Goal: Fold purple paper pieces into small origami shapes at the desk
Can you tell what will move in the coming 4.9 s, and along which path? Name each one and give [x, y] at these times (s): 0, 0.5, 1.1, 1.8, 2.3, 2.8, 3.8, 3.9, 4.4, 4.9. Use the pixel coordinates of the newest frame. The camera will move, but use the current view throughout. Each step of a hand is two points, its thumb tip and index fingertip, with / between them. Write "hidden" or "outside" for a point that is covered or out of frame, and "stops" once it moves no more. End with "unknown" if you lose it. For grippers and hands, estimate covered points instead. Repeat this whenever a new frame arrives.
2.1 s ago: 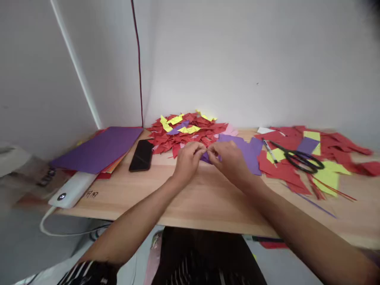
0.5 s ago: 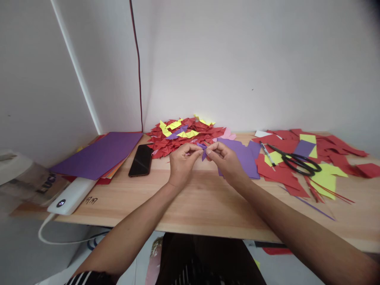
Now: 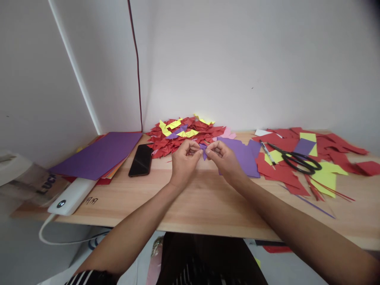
left hand: [202, 152]/[199, 149] [207, 153]/[201, 157] [203, 153]/[200, 158] [204, 156]/[203, 161] [200, 154]/[199, 156] [202, 156]/[204, 159] [201, 159]/[203, 162] [201, 159]/[203, 162] [198, 161]/[203, 165] [203, 162]/[205, 166]
right hand: [206, 151]/[209, 151] [207, 151]/[211, 150] [204, 155]/[209, 157] [206, 157]/[208, 157] [206, 154]/[205, 150] [205, 154]/[207, 154] [206, 156]/[206, 160] [206, 156]/[205, 161] [206, 159]/[206, 162] [204, 159]/[207, 157]

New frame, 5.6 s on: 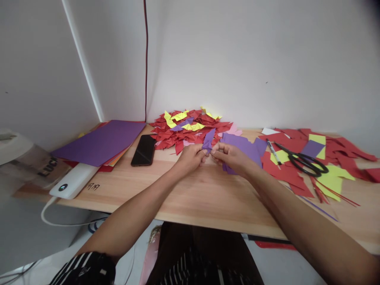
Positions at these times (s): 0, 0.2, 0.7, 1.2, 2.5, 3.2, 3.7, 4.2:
right hand: [211, 152]/[215, 155] [210, 154]/[215, 155] [209, 155]/[214, 156] [208, 156]/[213, 159] [208, 158]/[214, 160] [209, 153]/[213, 156] [211, 151]/[213, 147] [212, 150]/[211, 149]

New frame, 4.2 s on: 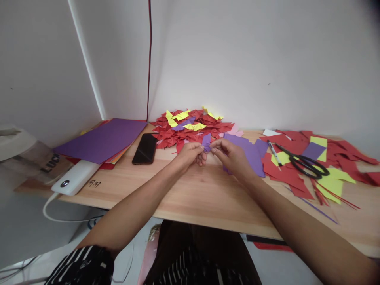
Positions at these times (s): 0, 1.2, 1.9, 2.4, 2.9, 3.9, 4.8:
left hand: [205, 148]/[204, 153] [213, 151]/[206, 146] [212, 150]/[208, 147] [207, 149]/[207, 147] [206, 153]/[209, 151] [213, 150]/[206, 153] [205, 155]/[205, 154]
right hand: [213, 150]/[212, 149] [214, 149]/[214, 146] [214, 149]/[214, 147] [214, 143]/[214, 148] [212, 147]/[215, 156] stops

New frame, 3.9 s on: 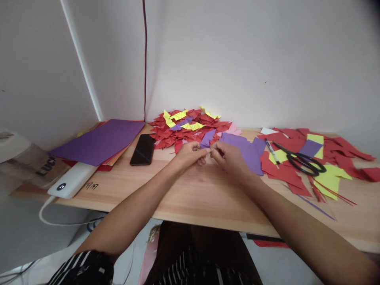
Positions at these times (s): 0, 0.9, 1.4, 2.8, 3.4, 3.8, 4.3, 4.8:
left hand: [211, 149]/[204, 153] [203, 154]/[203, 154] [204, 155]/[201, 154] [210, 150]/[203, 158] [211, 148]/[208, 156] stops

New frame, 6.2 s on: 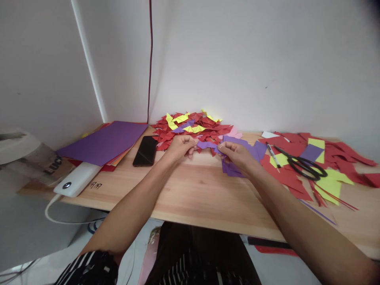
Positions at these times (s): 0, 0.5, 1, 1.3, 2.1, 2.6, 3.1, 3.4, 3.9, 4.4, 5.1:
small folded purple paper: [207, 146] [205, 148] [209, 142] [212, 144] [211, 150] [211, 149] [211, 148] [211, 149] [210, 150] [207, 152] [209, 155]
left hand: [201, 140]/[194, 149] [194, 136]/[191, 144] [200, 146]/[195, 140] [207, 152]/[204, 142] [208, 148]/[210, 145] [208, 147]/[211, 145] [209, 147]/[211, 147] [208, 147]/[212, 148] [209, 149]/[211, 151] [209, 148]/[208, 149] [208, 152]/[211, 154]
right hand: [217, 146]/[222, 154] [214, 148]/[222, 156] [217, 145]/[221, 152] [217, 144]/[219, 152] [212, 147]/[214, 154] [211, 148]/[214, 153] [213, 148]/[213, 145] [212, 147]/[212, 147] [211, 148]/[213, 149] [210, 149]/[213, 150] [211, 152]/[212, 157]

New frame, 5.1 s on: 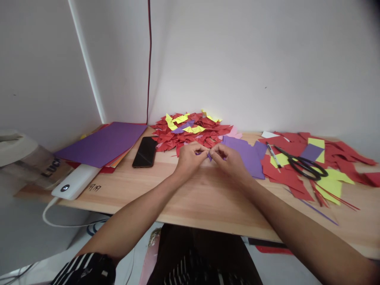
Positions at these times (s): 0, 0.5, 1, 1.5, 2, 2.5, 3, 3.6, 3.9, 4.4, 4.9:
small folded purple paper: [210, 155] [206, 153] [212, 148] [206, 154] [206, 152] [206, 146] stops
left hand: [208, 152]/[211, 155] [207, 150]/[207, 151] [209, 147]/[210, 158] [207, 149]/[210, 157] [208, 149]/[209, 157] [205, 149]/[208, 153] [205, 147]/[209, 150] [207, 148]/[209, 153] [206, 147]/[208, 152] [208, 150]/[207, 150] [207, 151]/[204, 150]

